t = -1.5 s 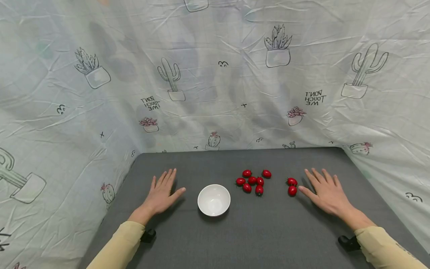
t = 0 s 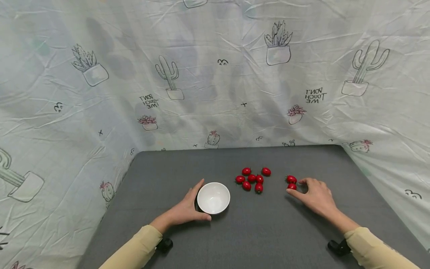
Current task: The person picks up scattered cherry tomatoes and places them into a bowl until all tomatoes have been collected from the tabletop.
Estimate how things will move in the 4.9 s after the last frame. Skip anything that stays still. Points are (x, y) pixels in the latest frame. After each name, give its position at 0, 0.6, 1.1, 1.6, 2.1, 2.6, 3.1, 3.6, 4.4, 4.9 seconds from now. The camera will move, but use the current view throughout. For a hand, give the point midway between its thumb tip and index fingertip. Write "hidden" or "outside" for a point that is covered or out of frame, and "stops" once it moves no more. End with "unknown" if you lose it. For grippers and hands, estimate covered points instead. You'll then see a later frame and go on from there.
red cherry tomato: (292, 188) (292, 188) (292, 187) (294, 188) (296, 192) (295, 191) (279, 179) (254, 175) (225, 180) (217, 188)
right hand: (294, 187) (293, 189) (292, 189) (296, 190) (296, 193) (295, 192) (278, 181) (252, 176) (223, 182) (214, 190)

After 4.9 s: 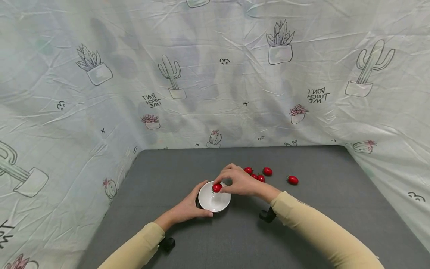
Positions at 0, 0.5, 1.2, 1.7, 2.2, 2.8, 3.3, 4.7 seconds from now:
red cherry tomato: (217, 188) (215, 194) (218, 201) stops
right hand: (214, 189) (211, 196) (211, 198) (219, 190) (241, 181) (269, 173) (283, 172) (292, 178)

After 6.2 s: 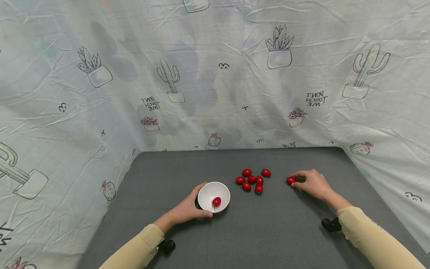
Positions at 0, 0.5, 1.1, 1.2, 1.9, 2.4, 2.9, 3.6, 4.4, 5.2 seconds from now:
red cherry tomato: (291, 180) (291, 180) (286, 174) (284, 172) (265, 168) (250, 169) (237, 171) (224, 176) (213, 187) (212, 193)
right hand: (290, 182) (290, 181) (285, 176) (283, 175) (263, 170) (248, 170) (236, 172) (221, 179) (210, 189) (209, 193)

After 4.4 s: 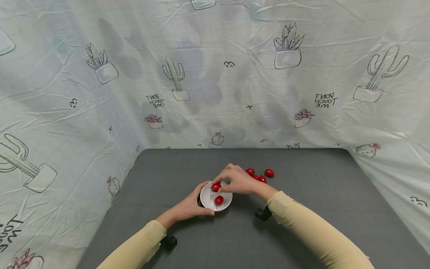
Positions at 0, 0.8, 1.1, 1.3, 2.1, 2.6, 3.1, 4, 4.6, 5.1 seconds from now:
right hand: (213, 189) (212, 193) (213, 190) (215, 188) (251, 172) (270, 169) (272, 169) (270, 171) stops

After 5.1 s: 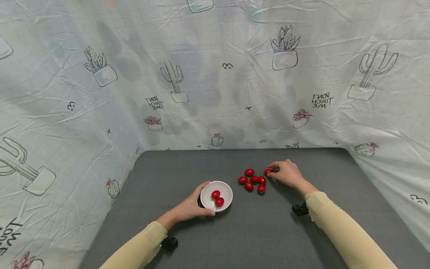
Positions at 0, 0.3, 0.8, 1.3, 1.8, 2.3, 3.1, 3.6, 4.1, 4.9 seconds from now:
red cherry tomato: (268, 173) (269, 173) (270, 174) (271, 174) (263, 172) (250, 176) (230, 181) (219, 189) (219, 191) (220, 202)
right hand: (267, 172) (268, 173) (269, 175) (270, 175) (262, 172) (248, 176) (227, 183) (217, 191) (217, 194) (226, 186)

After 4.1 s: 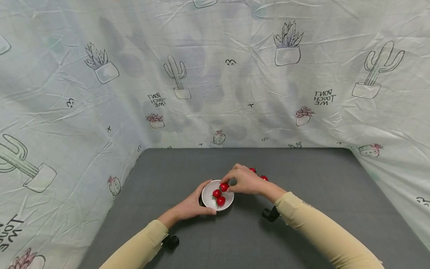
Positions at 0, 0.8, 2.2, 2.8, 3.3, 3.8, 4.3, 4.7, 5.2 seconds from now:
red cherry tomato: (224, 187) (225, 198) stops
right hand: (222, 189) (231, 181) (265, 174) (268, 178) (266, 180) (265, 181) (265, 183) (266, 182) (270, 181)

